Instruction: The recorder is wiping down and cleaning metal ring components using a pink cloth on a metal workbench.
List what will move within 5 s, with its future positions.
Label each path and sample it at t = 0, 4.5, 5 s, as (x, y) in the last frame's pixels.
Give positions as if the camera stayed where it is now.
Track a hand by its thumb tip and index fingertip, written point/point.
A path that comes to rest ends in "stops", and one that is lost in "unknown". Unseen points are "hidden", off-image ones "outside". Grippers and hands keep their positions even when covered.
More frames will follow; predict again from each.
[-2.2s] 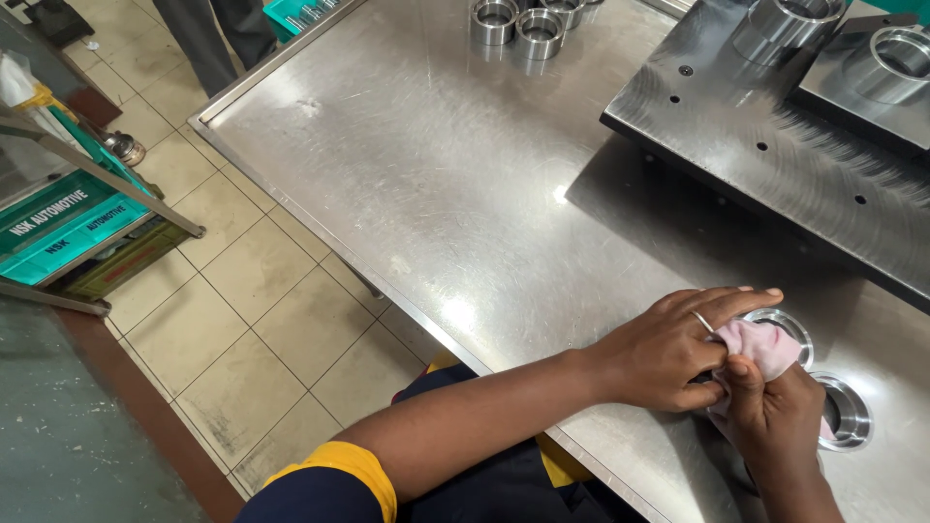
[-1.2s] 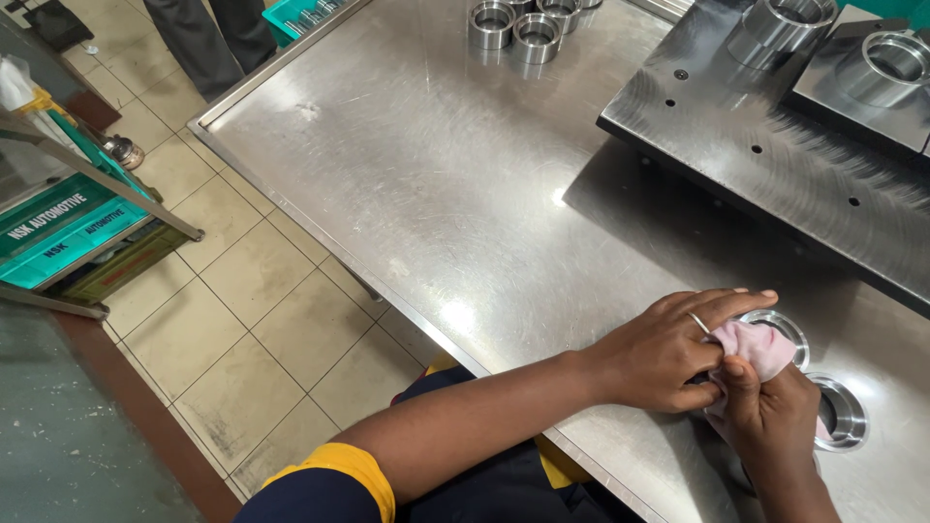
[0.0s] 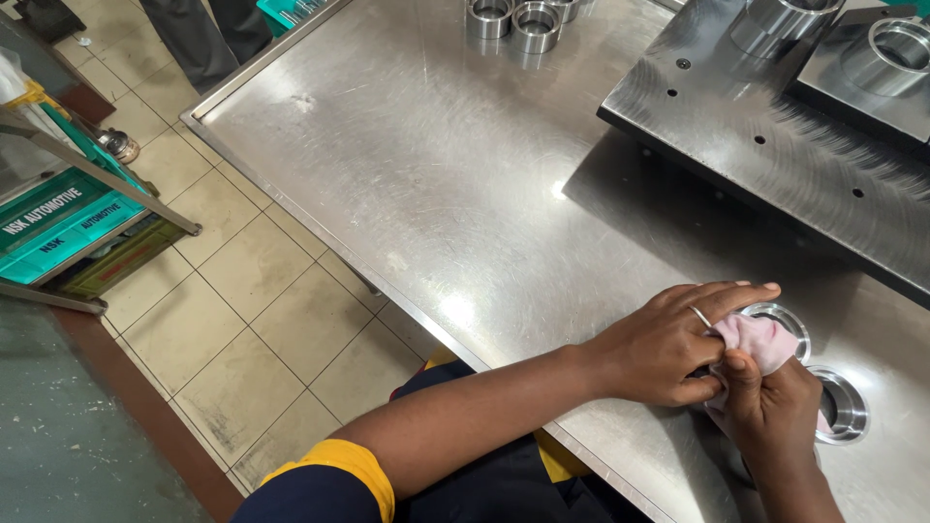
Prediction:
pink cloth: (759, 341) hidden (710, 353)

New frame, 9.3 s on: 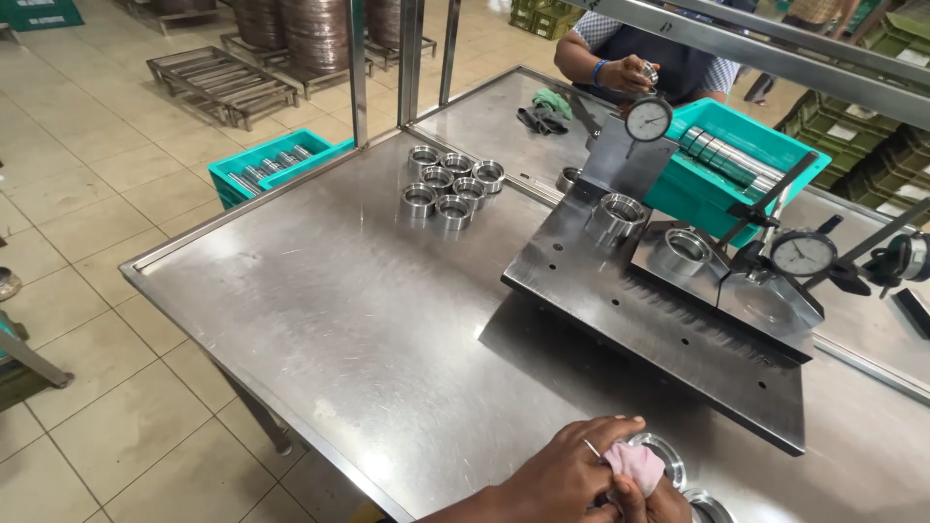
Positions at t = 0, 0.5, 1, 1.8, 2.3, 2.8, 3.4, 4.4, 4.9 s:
left hand: (624, 512)/(629, 463) (623, 515)/(629, 476) (622, 514)/(628, 478) (617, 499)/(617, 489) (618, 502)/(614, 493) (618, 504)/(617, 491) (626, 506)/(617, 497) stops

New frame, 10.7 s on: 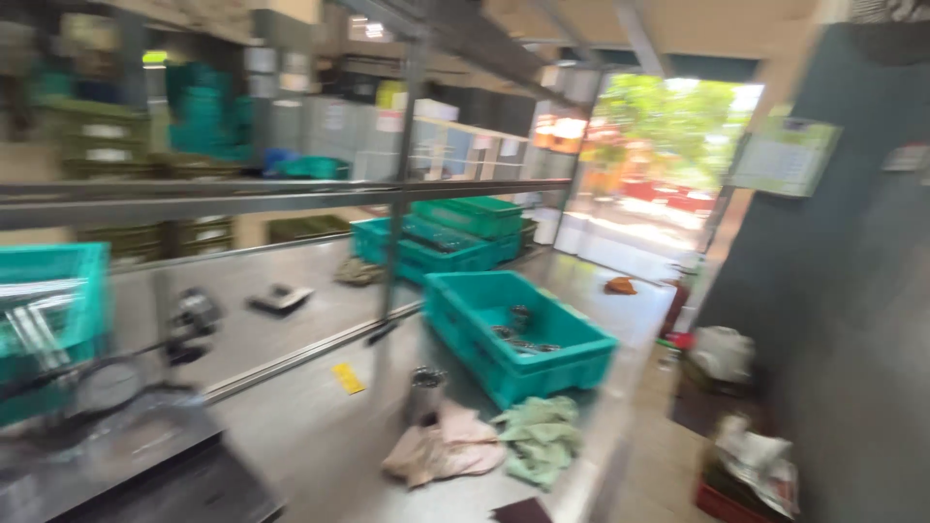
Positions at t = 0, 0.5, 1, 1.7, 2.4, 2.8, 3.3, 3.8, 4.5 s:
pink cloth: hidden hidden hidden outside outside outside outside (425, 501) outside

